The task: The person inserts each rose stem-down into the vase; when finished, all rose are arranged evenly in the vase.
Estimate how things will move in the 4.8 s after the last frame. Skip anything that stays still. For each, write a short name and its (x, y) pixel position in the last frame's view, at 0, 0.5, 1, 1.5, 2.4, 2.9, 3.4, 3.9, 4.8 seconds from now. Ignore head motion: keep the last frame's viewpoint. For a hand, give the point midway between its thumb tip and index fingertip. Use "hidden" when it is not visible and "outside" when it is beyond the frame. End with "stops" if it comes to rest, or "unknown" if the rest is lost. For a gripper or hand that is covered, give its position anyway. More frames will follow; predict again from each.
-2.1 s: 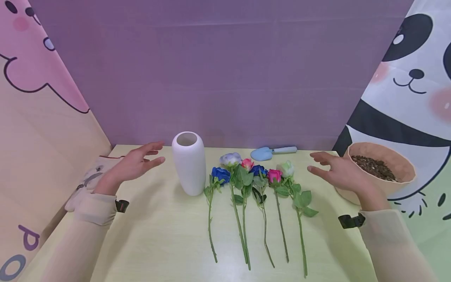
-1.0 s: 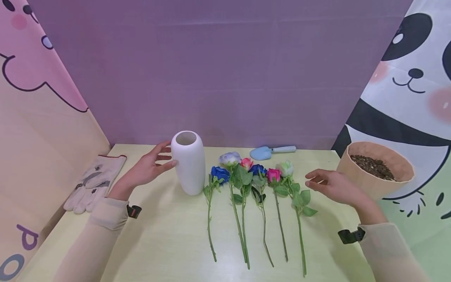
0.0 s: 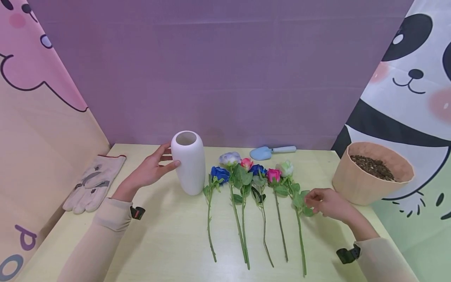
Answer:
pale green-white rose: (296, 200) (296, 200) (296, 200) (295, 199) (293, 193) (291, 193) (291, 191) (290, 186) (290, 173)
right hand: (309, 200) (309, 211) (308, 215) (306, 213) (304, 205) (300, 202) (298, 198) (296, 193) (293, 179)

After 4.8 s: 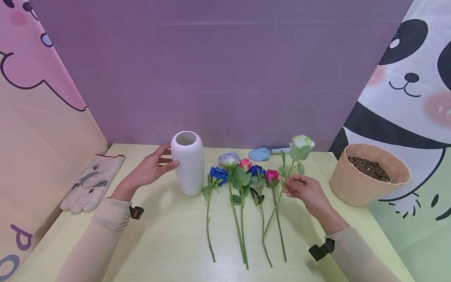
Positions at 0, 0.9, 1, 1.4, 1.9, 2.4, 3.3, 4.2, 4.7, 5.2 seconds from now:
pale green-white rose: (288, 174) (287, 157) (285, 155) (282, 151) (279, 143) (278, 134) (273, 123) (254, 118) (237, 118) (230, 116)
right hand: (292, 179) (286, 161) (285, 159) (284, 154) (279, 147) (276, 138) (271, 126) (253, 122) (237, 124) (228, 124)

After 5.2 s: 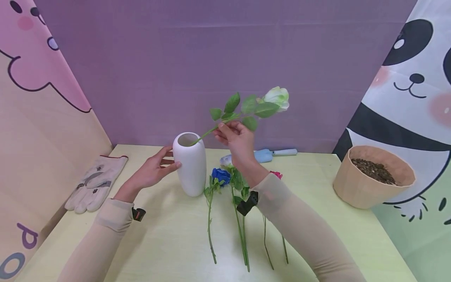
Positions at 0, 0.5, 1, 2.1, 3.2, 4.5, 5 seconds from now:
pale green-white rose: (231, 118) (229, 117) (221, 116) (203, 124) (194, 132) stops
right hand: (229, 125) (226, 125) (222, 125) (209, 132) (207, 136) (240, 149) (254, 156)

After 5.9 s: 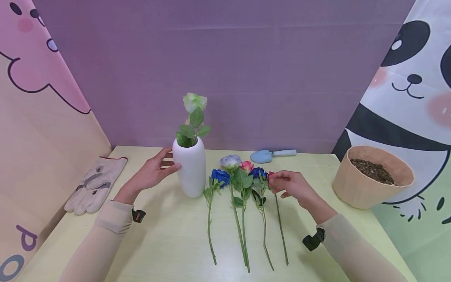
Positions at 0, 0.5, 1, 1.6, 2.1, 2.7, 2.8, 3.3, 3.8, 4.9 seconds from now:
hot pink rose: (277, 203) (277, 203) (277, 203) (277, 203) (277, 202) (280, 199) (281, 197) (283, 186) (279, 175) (276, 153)
right hand: (276, 178) (283, 191) (285, 200) (284, 205) (285, 206) (287, 202) (288, 200) (288, 188) (284, 175) (278, 154)

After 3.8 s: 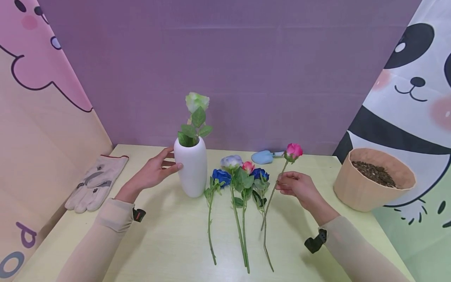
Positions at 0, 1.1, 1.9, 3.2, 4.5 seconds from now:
hot pink rose: (280, 176) (277, 154) (271, 136) (261, 120) (224, 122)
right hand: (285, 176) (280, 155) (273, 138) (259, 121) (227, 124)

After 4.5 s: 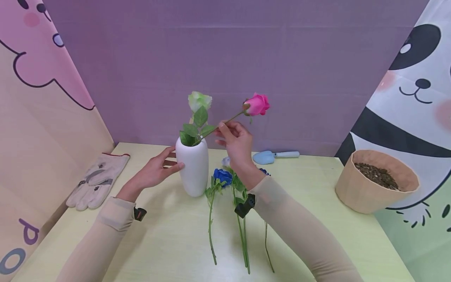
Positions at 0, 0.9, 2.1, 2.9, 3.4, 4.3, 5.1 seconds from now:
hot pink rose: (226, 122) (216, 123) (190, 140) stops
right hand: (229, 124) (218, 129) (211, 136) (227, 142) (241, 149) (263, 172) (273, 191)

